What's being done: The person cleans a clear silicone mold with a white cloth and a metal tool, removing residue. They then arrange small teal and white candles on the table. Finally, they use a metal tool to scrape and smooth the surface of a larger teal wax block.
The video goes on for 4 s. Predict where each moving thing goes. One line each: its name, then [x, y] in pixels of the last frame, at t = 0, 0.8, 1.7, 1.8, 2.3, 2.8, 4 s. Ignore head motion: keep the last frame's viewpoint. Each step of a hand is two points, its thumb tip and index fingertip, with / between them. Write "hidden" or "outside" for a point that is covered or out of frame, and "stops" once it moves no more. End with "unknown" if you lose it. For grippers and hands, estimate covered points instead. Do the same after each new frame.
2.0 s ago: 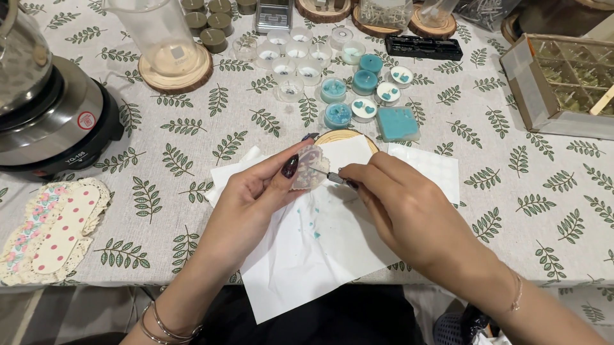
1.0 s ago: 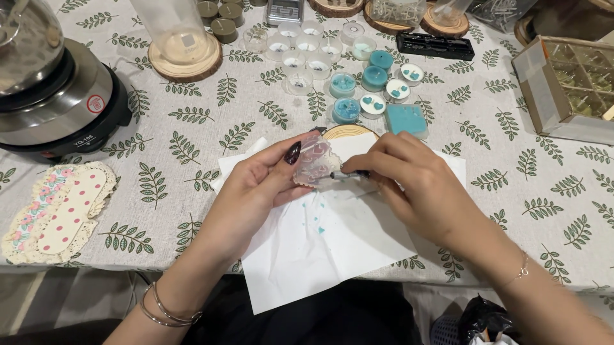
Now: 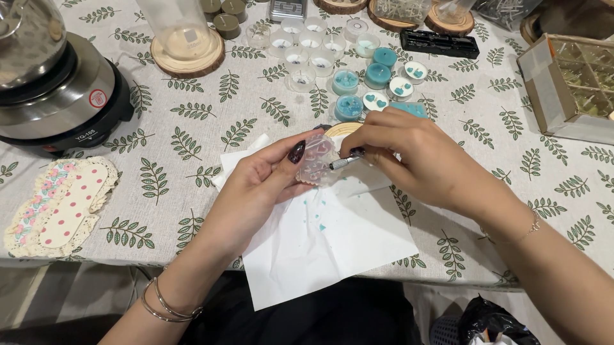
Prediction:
clear silicone mold: [317, 160] [321, 161] [318, 159] [318, 159] [315, 160] [315, 161] [294, 146]
silver craft knife: [347, 160] [359, 162] [396, 191] [396, 195] [411, 199] [462, 178] hidden
left hand: [299, 162]/[319, 135] [302, 160]/[320, 135] [299, 162]/[316, 130] [297, 163]/[314, 132] [294, 166]/[311, 132] [293, 159]/[312, 133] [258, 137]/[284, 118]
right hand: [369, 161]/[350, 147] [382, 166]/[361, 154] [408, 207]/[409, 195] [407, 214]/[411, 203] [424, 207]/[422, 195] [464, 188]/[469, 172] [382, 159]/[375, 154]

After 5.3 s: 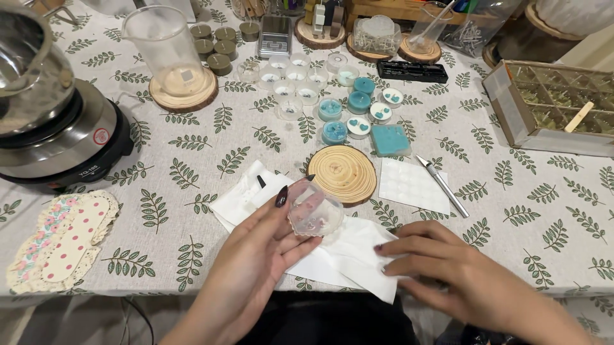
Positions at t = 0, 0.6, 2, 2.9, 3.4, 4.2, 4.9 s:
clear silicone mold: [316, 211] [244, 202] [318, 184] [325, 177] [324, 181] [306, 176] [317, 177]
large white wiping tissue: [350, 257] [296, 243] [384, 118] [382, 123] [371, 178] [341, 187] [346, 173]
left hand: [279, 200]/[303, 187] [197, 210]/[223, 181] [286, 187]/[310, 170] [296, 180]/[317, 163] [294, 179]/[318, 163] [295, 191]/[303, 166] [308, 202]/[308, 178]
right hand: [404, 292]/[385, 269] [305, 224]/[296, 215] [392, 101]/[372, 88] [386, 124]/[372, 112] [350, 167]/[336, 172] [336, 187]/[325, 162] [330, 185]/[327, 164]

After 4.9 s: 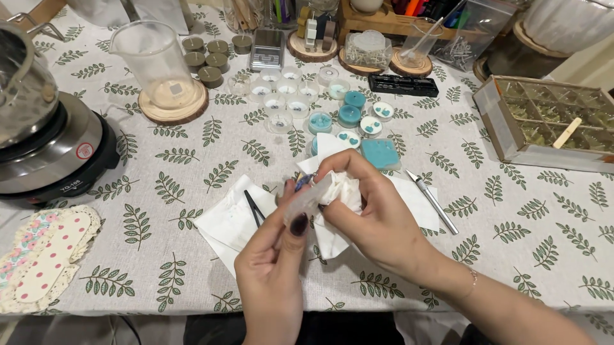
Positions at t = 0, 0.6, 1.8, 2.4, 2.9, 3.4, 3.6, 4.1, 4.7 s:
clear silicone mold: [309, 196] [263, 180] [325, 202] [326, 204] [326, 209] [327, 210] [327, 210] [330, 219] [320, 206]
silver craft knife: [433, 202] hidden [424, 188] [452, 196] [403, 224] [398, 233] [398, 231] [401, 204] [395, 268]
large white wiping tissue: [338, 196] [371, 202] [326, 262] [322, 265] [320, 270] [321, 269] [321, 270] [315, 275] [315, 268]
left hand: [300, 223]/[300, 197] [240, 200]/[249, 169] [296, 210]/[315, 185] [295, 217]/[315, 197] [297, 216]/[325, 201] [299, 219]/[324, 202] [300, 220]/[324, 201] [309, 223]/[335, 214] [300, 221]/[321, 201]
right hand: [322, 207]/[319, 184] [369, 208]/[348, 182] [424, 198]/[436, 181] [427, 207]/[411, 174] [370, 229]/[365, 211] [364, 236]/[358, 219] [364, 234]/[358, 218] [371, 230]/[360, 219] [363, 273]/[354, 259]

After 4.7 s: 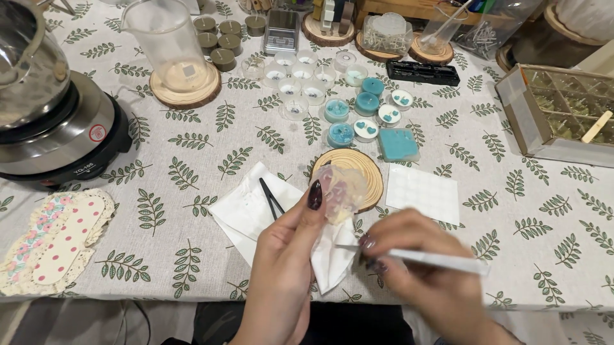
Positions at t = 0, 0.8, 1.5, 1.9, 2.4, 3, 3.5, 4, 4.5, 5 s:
clear silicone mold: [340, 192] [334, 188] [326, 188] [354, 199] [348, 194] [343, 195] [341, 195] [335, 187] [328, 183] [385, 192]
silver craft knife: [417, 257] [394, 307] [405, 266] [444, 218] [423, 233] [405, 249] [402, 270] [406, 291] [399, 305] [442, 222]
large white wiping tissue: [334, 254] [331, 250] [325, 249] [340, 256] [336, 250] [333, 251] [333, 255] [332, 247] [328, 246] [360, 258]
left hand: [319, 206]/[341, 187] [301, 198]/[333, 179] [298, 202]/[323, 178] [325, 209]/[350, 201] [320, 205]/[346, 197] [319, 201]/[342, 186] [319, 209]/[337, 188] [311, 204]/[331, 181] [294, 195]/[318, 168] [345, 196]/[368, 182]
right hand: [383, 261]/[374, 247] [368, 286]/[370, 271] [375, 267]/[374, 260] [401, 225]/[397, 204] [383, 226]/[383, 214] [370, 233]/[371, 218] [362, 242]/[376, 230] [368, 264]/[376, 254] [379, 290]/[380, 279] [383, 239]/[420, 181]

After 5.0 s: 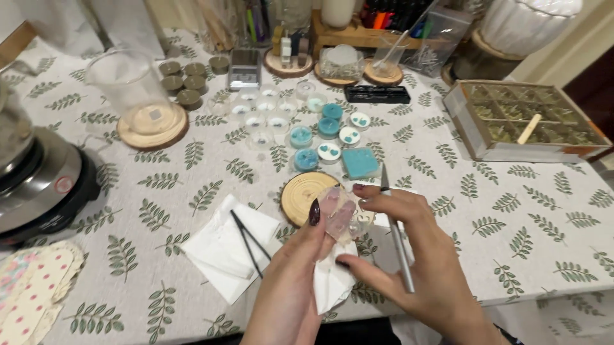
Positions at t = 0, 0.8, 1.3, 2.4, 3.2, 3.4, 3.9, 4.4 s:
clear silicone mold: [345, 213] [391, 120] [385, 127] stops
silver craft knife: [397, 235] [408, 117] [363, 168] [373, 153] [266, 233] [260, 222] [333, 201] [579, 245]
large white wiping tissue: [333, 278] [294, 201] [310, 180] [333, 167] [241, 246] [230, 234] [285, 207] [508, 228]
folded white tissue: [226, 245] [226, 245] [226, 245] [226, 245] [218, 248] [190, 230] [264, 222] [489, 243]
left hand: [312, 220]/[334, 203] [278, 185]/[280, 151] [268, 149]/[293, 125] [339, 181]/[324, 123] [205, 237]/[191, 226] [155, 227]/[143, 222] [241, 216]/[234, 178] [470, 246]/[485, 220]
right hand: [349, 257]/[372, 200] [390, 135]/[394, 104] [328, 187]/[332, 147] [348, 162]/[337, 144] [248, 256]/[233, 235] [240, 246]/[227, 225] [292, 217]/[285, 187] [542, 222]/[516, 203]

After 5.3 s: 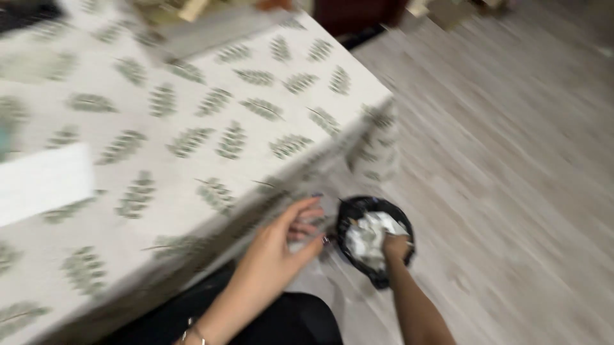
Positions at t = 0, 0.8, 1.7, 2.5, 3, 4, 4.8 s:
silver craft knife: hidden [317, 232] [333, 285] [350, 257] stops
clear tealight cup: [232, 155] [232, 155] [232, 155] [232, 155] [221, 154] [195, 136] hidden
left hand: [321, 243]/[317, 200] [236, 258]/[232, 240] [243, 227]/[237, 214] [245, 178]/[207, 129] [224, 165]/[192, 133] [226, 159]/[171, 119] [242, 148]/[192, 104]
right hand: [385, 224]/[392, 233] [332, 232]/[321, 211] [327, 245]/[327, 232] [292, 113]/[286, 97] [277, 103]/[278, 88] [277, 120]/[272, 100] [262, 131]/[267, 109]

